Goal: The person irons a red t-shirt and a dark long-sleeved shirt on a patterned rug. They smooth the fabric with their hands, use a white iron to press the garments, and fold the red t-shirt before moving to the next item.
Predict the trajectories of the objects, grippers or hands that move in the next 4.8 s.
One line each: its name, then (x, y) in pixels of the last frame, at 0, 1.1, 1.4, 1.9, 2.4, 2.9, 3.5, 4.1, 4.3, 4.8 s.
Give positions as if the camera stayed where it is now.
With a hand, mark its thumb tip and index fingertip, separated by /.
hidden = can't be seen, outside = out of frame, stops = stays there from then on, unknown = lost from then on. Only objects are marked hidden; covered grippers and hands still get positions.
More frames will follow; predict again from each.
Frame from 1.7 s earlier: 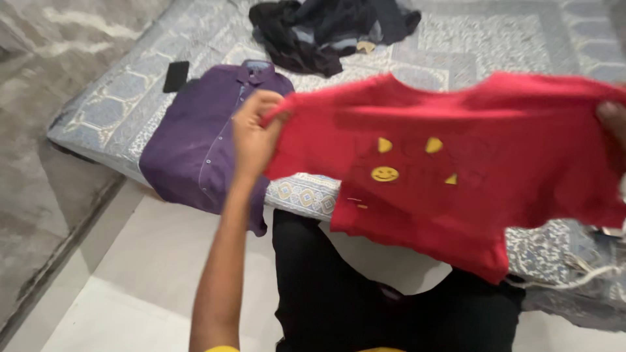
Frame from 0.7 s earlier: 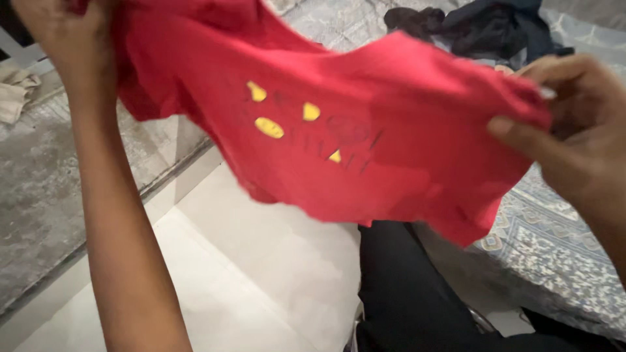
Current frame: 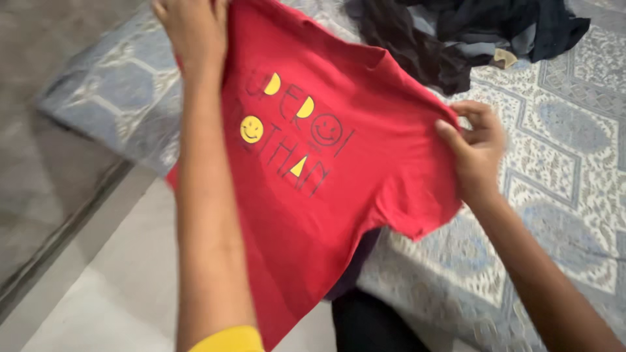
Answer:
red t-shirt with smiley print: (289, 147) (272, 153) (275, 152) (278, 147) (275, 146) (269, 148) (265, 141) stops
left hand: (233, 5)/(220, 4) (268, 168)/(257, 146) (272, 162)/(263, 143) (271, 163)/(262, 144) (269, 161)/(259, 143) (263, 163)/(257, 147) (265, 153)/(253, 136) (464, 180)/(459, 151) (464, 166)/(456, 141) (466, 169)/(458, 145)
right hand: (439, 127)/(451, 114) (423, 159)/(422, 159) (426, 135)/(429, 133) (368, 94)/(369, 86) (401, 104)/(409, 103) (430, 147)/(437, 146) (450, 262)/(459, 231) (457, 261)/(465, 233) (458, 260)/(466, 232) (465, 245)/(463, 233)

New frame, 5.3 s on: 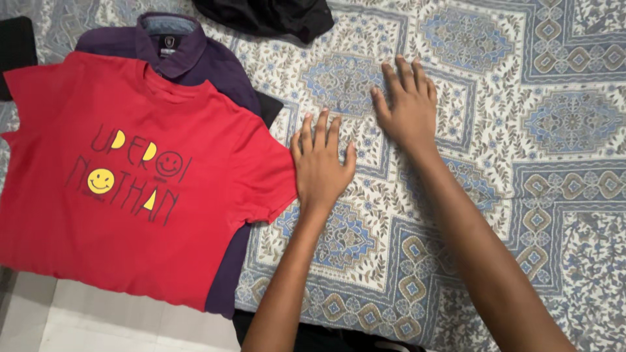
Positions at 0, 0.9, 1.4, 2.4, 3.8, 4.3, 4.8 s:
dark navy long-sleeved shirt: outside outside (388, 50) (401, 265) (428, 311) outside (498, 328)
left hand: (351, 144)/(336, 118) (360, 51)/(338, 25) (347, 48)/(324, 22) (336, 314)/(328, 291) (302, 323)/(316, 293) (325, 341)/(347, 289) outside/(334, 337)
right hand: (375, 90)/(386, 63) (377, 63)/(380, 49) unknown

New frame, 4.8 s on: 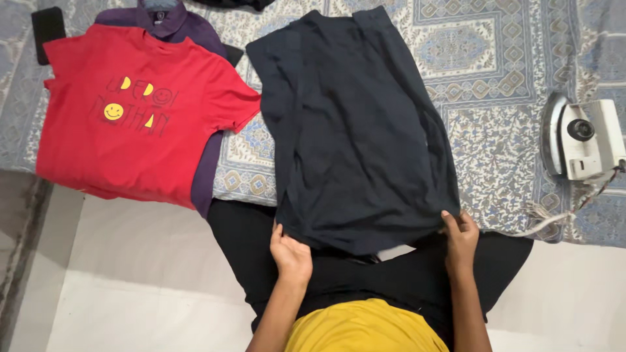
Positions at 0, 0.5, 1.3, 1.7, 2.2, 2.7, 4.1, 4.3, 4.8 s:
dark navy long-sleeved shirt: (360, 137) (358, 132) (338, 119) (339, 124) (365, 120) (366, 119) (381, 56) (381, 48) (379, 55)
left hand: (278, 220)/(288, 203) (273, 183)/(266, 166) (289, 88)/(273, 67) (237, 97)/(239, 94) (275, 112)/(240, 103) (297, 56)/(292, 70) outside outside (318, 20)/outside
right hand: (443, 212)/(445, 205) (478, 192)/(484, 181) (384, 81)/(398, 67) (419, 84)/(432, 79) (569, 114)/(584, 113) (421, 54)/(430, 45) outside outside (461, 23)/outside

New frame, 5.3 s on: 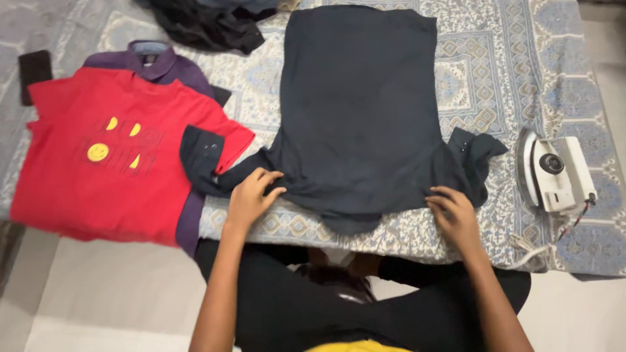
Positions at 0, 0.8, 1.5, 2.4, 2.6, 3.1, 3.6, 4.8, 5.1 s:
dark navy long-sleeved shirt: (357, 119) (354, 140) (350, 141) (351, 157) (351, 157) (350, 136) (373, 139) (362, 136) (340, 147)
left hand: (284, 194)/(278, 177) (306, 228)/(307, 216) (307, 221)/(299, 191) (363, 203)/(357, 178) (352, 207)/(348, 183) (345, 208)/(342, 185) (352, 210)/(350, 187) (396, 230)/(395, 203) (379, 232)/(381, 210)
right hand: (432, 208)/(431, 201) (408, 223)/(402, 213) (375, 236)/(372, 212) (371, 239)/(366, 216) (407, 219)/(406, 202) (540, 187)/(531, 171) (536, 198)/(545, 177) (577, 209)/(587, 205) (455, 212)/(453, 193)

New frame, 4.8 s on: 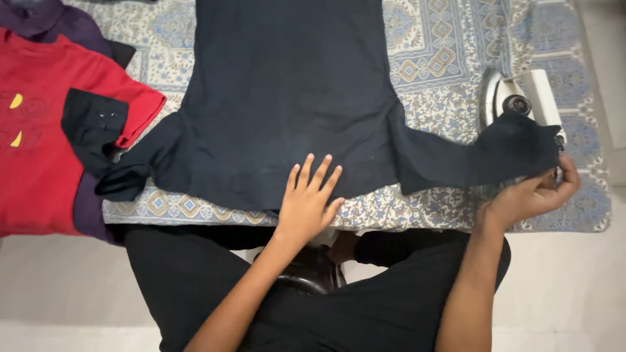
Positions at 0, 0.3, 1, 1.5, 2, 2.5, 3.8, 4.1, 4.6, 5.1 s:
dark navy long-sleeved shirt: (289, 88) (264, 104) (264, 104) (264, 104) (264, 104) (264, 104) (266, 108) (259, 107) (258, 102) (263, 103)
left hand: (341, 199)/(339, 168) (321, 203)/(322, 177) (251, 208)/(260, 188) (196, 197)/(189, 156) (159, 200)/(165, 177) (242, 183)/(233, 150) (292, 177)/(291, 148) (292, 178)/(291, 150) (286, 176)/(286, 155) (239, 183)/(261, 167)
right hand: (546, 159)/(558, 154) (402, 173)/(398, 150) (340, 194)/(322, 175) (301, 213)/(284, 183) (308, 216)/(292, 199) (270, 194)/(266, 160) (439, 175)/(444, 176) (445, 184)/(456, 173) (441, 177)/(446, 175) (328, 196)/(326, 180)

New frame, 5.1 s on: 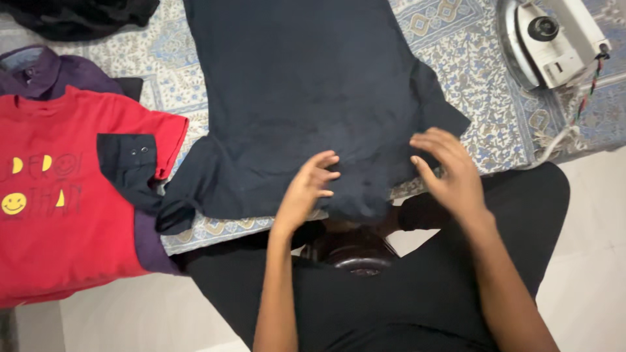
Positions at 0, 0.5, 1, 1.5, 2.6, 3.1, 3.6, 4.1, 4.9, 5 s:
dark navy long-sleeved shirt: (308, 90) (315, 92) (325, 90) (313, 75) (305, 79) (316, 76) (326, 68) (324, 76) (322, 71) (322, 71)
left hand: (325, 173)/(334, 153) (394, 210)/(376, 182) (323, 168)/(323, 147) (266, 63)/(257, 46) (156, 16)/(158, 24) (394, 32)/(384, 38) (603, 119)/(601, 85) (360, 169)/(346, 142) (362, 161)/(353, 137) (389, 162)/(385, 138)
right hand: (417, 163)/(413, 147) (437, 177)/(439, 171) (446, 184)/(452, 179) (431, 159)/(428, 155) (407, 54)/(408, 54) (444, 42)/(439, 38) (585, 94)/(574, 76) (562, 112)/(545, 107) (558, 47)/(565, 41) (567, 40)/(570, 36)

